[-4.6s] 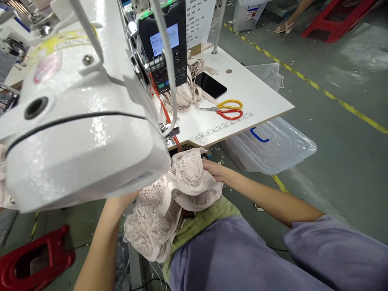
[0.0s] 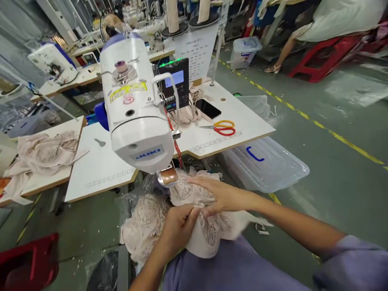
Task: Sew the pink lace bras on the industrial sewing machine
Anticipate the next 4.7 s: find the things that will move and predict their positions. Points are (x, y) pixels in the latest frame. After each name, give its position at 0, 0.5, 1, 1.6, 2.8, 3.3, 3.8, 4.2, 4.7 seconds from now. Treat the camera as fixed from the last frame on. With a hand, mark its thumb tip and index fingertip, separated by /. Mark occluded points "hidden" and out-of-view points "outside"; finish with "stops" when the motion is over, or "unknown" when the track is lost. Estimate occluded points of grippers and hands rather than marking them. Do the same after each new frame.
pink lace bra: (209, 228) (179, 186) (180, 188) (181, 185) (175, 182) (181, 185) (178, 179) (176, 178) (188, 172)
left hand: (194, 208)/(192, 222) (161, 174)/(157, 186) unknown
right hand: (205, 214)/(191, 187) (175, 167)/(179, 171) (178, 171)/(175, 168) (197, 187)/(196, 190) (176, 174)/(183, 176) (174, 167)/(180, 168) (178, 166)/(178, 161) (193, 170)/(184, 173) (204, 152)/(203, 154)

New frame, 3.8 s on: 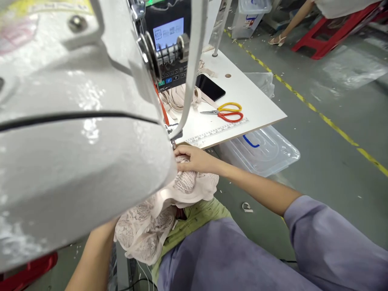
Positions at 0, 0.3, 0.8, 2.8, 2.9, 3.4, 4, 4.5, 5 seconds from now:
pink lace bra: (173, 188) (171, 184) (184, 176) (179, 188) (178, 186) (190, 182) (189, 187) (188, 179) (188, 179)
pink lace bra: (142, 233) (142, 233) (142, 233) (142, 233) (142, 233) (142, 233) (135, 242) (136, 268) (158, 265)
left hand: (141, 177)/(132, 182) (142, 175)/(133, 181) (128, 195)/(125, 187) (206, 208)/(183, 194) (202, 206)/(184, 194) (160, 204)/(166, 193) (152, 220)/(148, 211) (144, 267)/(146, 282) unknown
right hand: (173, 170)/(173, 160) (192, 173)/(179, 173) (208, 152)/(205, 152) (185, 179)/(192, 184) (186, 182)/(191, 187) (235, 165)/(244, 172) (188, 195)/(189, 180) (162, 262)/(152, 239) (206, 253)/(209, 242)

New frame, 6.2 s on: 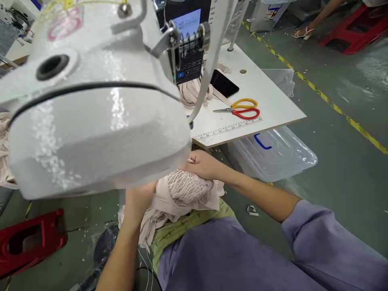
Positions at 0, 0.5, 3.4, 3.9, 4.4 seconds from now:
left hand: (159, 173)/(148, 187) (152, 177)/(147, 192) unknown
right hand: (175, 167)/(195, 166) (199, 201)/(191, 201) unknown

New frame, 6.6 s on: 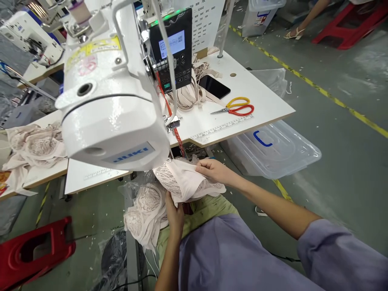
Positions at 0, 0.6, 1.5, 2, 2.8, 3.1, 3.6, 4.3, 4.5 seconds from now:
pink lace bra: (185, 179) (201, 178) (200, 176) (188, 188) (188, 188) hidden hidden hidden hidden
pink lace bra: (145, 212) (145, 212) (156, 205) (156, 243) (166, 208) (155, 164) (166, 172) (172, 172) (182, 176)
right hand: (194, 168)/(203, 175) (231, 166)/(233, 163) (211, 175)/(208, 174) (171, 253)/(181, 242) (184, 191)/(193, 193) (171, 164)/(190, 167) unknown

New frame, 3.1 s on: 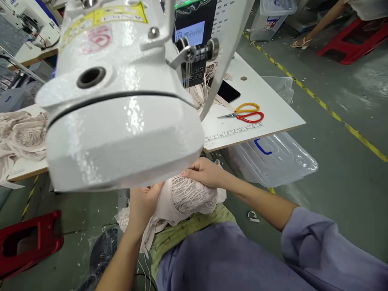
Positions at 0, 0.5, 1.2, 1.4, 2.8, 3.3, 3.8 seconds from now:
pink lace bra: (185, 196) (185, 196) (189, 190) (197, 193) (211, 191) (219, 181) (193, 177)
left hand: (162, 178)/(157, 193) (155, 181)/(148, 196) (156, 177)/(154, 189) (157, 185)/(154, 180) (155, 169)/(143, 169) (149, 169)/(139, 168) (152, 170)/(138, 171)

